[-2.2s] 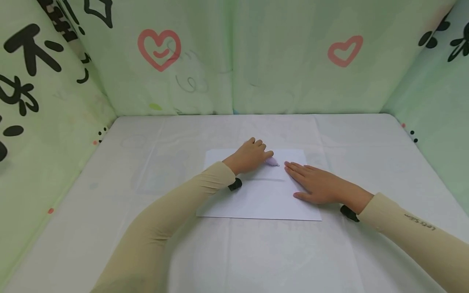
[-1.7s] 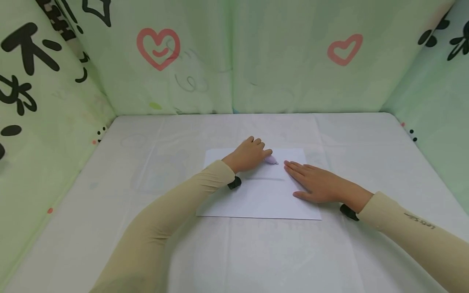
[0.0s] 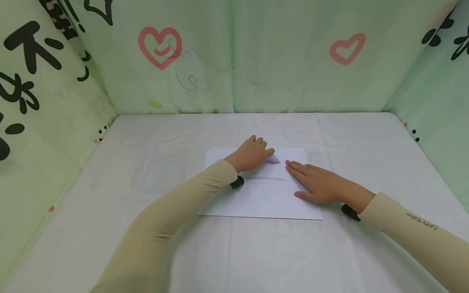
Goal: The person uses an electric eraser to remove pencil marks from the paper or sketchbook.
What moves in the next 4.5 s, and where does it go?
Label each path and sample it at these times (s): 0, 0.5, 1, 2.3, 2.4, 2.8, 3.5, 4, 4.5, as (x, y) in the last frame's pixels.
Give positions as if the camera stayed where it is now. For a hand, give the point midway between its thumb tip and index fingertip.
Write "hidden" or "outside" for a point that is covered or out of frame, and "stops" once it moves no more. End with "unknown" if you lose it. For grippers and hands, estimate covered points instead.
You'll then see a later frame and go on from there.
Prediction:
purple electric eraser: (273, 159) (271, 160) (270, 162) (261, 160) (261, 160) (258, 159) (239, 157) (228, 167) (232, 174)
left hand: (274, 154) (272, 155) (271, 156) (263, 156) (262, 156) (260, 156) (239, 158) (229, 167) (232, 172)

